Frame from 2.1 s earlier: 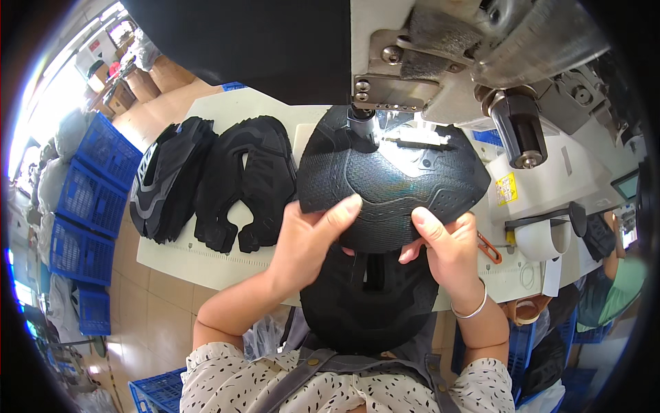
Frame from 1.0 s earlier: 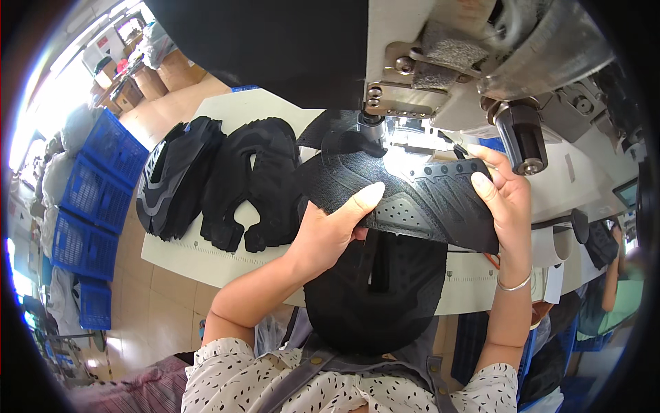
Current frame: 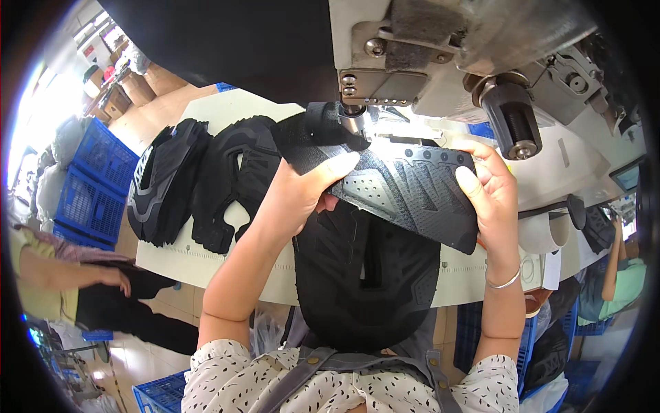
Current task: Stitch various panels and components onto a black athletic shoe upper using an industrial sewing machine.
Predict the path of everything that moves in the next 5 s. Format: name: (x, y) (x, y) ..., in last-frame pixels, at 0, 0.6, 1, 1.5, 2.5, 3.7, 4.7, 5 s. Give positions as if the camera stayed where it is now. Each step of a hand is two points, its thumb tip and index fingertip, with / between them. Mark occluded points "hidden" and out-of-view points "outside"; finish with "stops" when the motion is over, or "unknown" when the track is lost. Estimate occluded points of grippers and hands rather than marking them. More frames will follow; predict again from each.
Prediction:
black shoe upper: (387, 181) (370, 192) (352, 186) (359, 193) (386, 152) (251, 179) stops
black shoe upper: (365, 279) (365, 279) (365, 279) (365, 279) (365, 279) (365, 279) (367, 231) (371, 222)
left hand: (350, 150)/(353, 162) (381, 214)/(383, 223) (353, 207)/(360, 199) (325, 230)/(328, 224) (303, 135)/(305, 138) (212, 180)/(196, 157) (328, 225)/(337, 239) (335, 201)/(360, 185)
right hand: (460, 171)/(456, 148) (453, 144)/(453, 120) (470, 170)/(462, 161) (458, 240)/(461, 216) (458, 169)/(452, 155) (438, 210)/(443, 189) (444, 203)/(427, 195) (451, 188)/(435, 174)

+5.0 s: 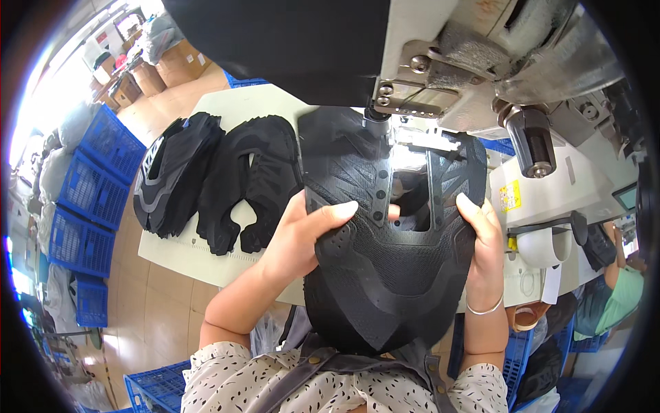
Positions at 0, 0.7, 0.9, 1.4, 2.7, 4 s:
black shoe upper: (387, 227) (395, 219) (398, 215) (405, 185) (385, 189) (407, 191)
left hand: (352, 205)/(376, 190) (363, 225)/(374, 220) (367, 208)/(370, 224) (367, 156)/(376, 149) (389, 200)/(397, 210) (374, 163)/(378, 174)
right hand: (463, 199)/(448, 184) (461, 240)/(461, 211) (460, 226)/(459, 204) (458, 178)/(453, 161) (413, 276)/(402, 277) (473, 183)/(471, 164)

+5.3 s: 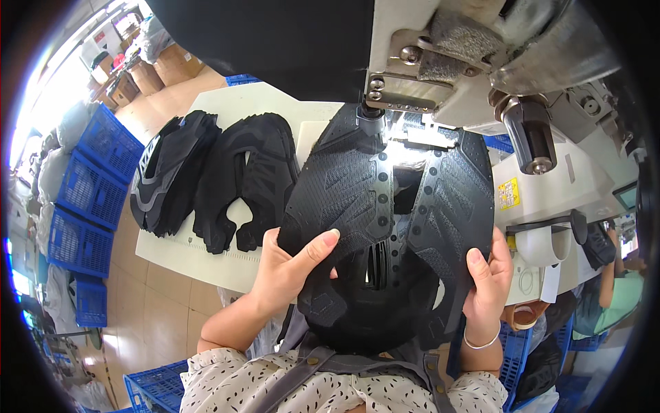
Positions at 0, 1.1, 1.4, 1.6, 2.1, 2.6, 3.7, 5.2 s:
black shoe upper: (379, 196) (375, 147) (262, 155) (254, 178) (263, 177) stops
black shoe upper: (371, 299) (371, 299) (371, 299) (371, 299) (371, 299) (372, 257) (376, 225) (402, 186)
left hand: (335, 235)/(338, 236) (332, 141)/(335, 152) (258, 131)/(260, 140) (212, 196)/(213, 200) (314, 238)/(283, 182) (336, 247)/(315, 187) (350, 201)/(372, 186) (360, 150)/(370, 150)
right hand: (468, 253)/(470, 217) (472, 151)/(462, 136) (442, 127)/(438, 116) (445, 161)/(442, 149) (440, 212)/(445, 196) (453, 208)/(452, 206) (453, 222)/(450, 198) (447, 183)/(445, 169)

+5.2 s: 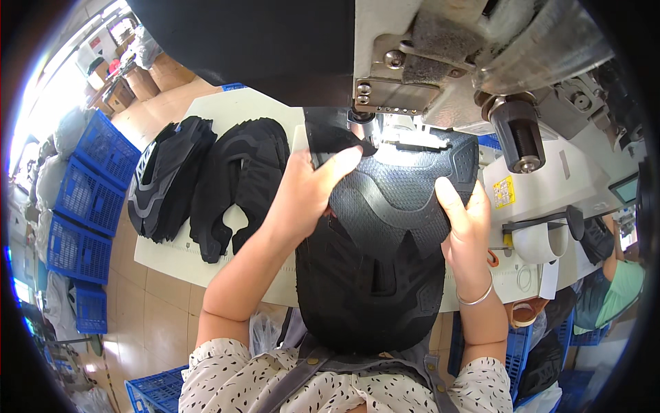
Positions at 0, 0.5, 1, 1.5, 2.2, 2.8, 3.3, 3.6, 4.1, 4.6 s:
black shoe upper: (394, 186) (392, 186) (379, 191) (375, 187) (396, 186) (393, 189) (390, 199) (376, 199) (386, 201) (380, 194)
left hand: (353, 151)/(363, 151) (343, 174)/(355, 179) (362, 207)/(370, 208) (373, 195)/(379, 202) (369, 183)/(371, 181) (361, 177)/(370, 176) (369, 179)/(380, 189) (384, 221)/(381, 234) (348, 213)/(358, 211) (325, 204)/(328, 199)
right hand: (441, 182)/(438, 168) (421, 203)/(413, 205) (387, 226)/(377, 228) (475, 188)/(477, 169) (465, 171)/(462, 151) (462, 176)/(460, 155) (447, 228)/(449, 195) (455, 238)/(451, 212) (453, 238)/(456, 203) (464, 238)/(460, 222)

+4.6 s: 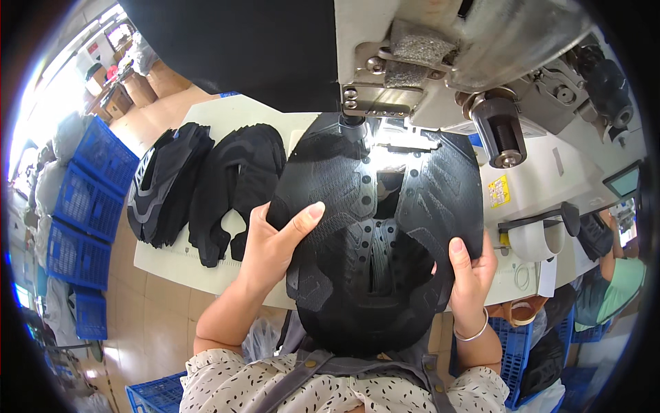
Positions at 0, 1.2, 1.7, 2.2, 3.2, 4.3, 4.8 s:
black shoe upper: (371, 196) (214, 165) (254, 186) (258, 181) stops
black shoe upper: (371, 289) (371, 289) (371, 289) (371, 261) (369, 224) (388, 191) (388, 190)
left hand: (319, 208)/(323, 203) (204, 190)/(206, 196) (213, 198)/(203, 199) (256, 207)/(247, 198) (345, 197)/(369, 181) (349, 158)/(359, 164) (341, 177)/(351, 183)
right hand: (458, 238)/(454, 222) (435, 162)/(427, 153) (434, 209)/(437, 198) (438, 261)/(435, 233) (457, 208)/(448, 178) (439, 186)/(435, 168) (414, 206)/(405, 206)

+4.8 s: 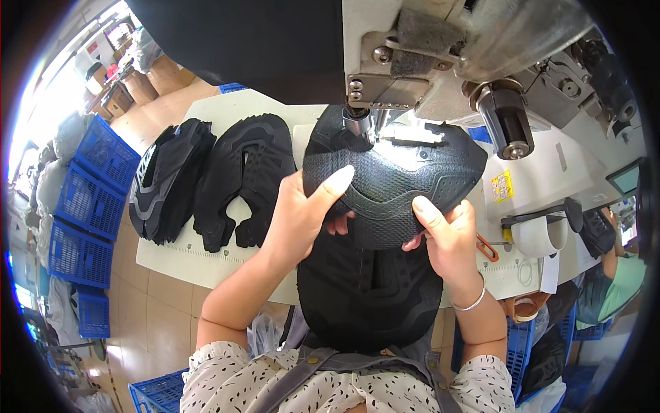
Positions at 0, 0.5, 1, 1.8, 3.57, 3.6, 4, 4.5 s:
black shoe upper: (392, 184) (380, 186) (385, 189) (389, 181) (381, 192) (380, 192) (377, 197) (377, 161)
left hand: (344, 171)/(354, 177) (377, 201)/(388, 206) (367, 206)/(381, 186) (363, 179)/(369, 189) (356, 212)/(365, 217) (352, 213)/(362, 217) (326, 218)/(332, 213) (324, 164)/(328, 161)
right hand: (417, 200)/(409, 200) (383, 237)/(369, 245) (458, 175)/(453, 156) (462, 168)/(456, 145) (468, 202)/(466, 187) (468, 204)/(466, 188) (462, 225)/(461, 205) (461, 177)/(457, 161)

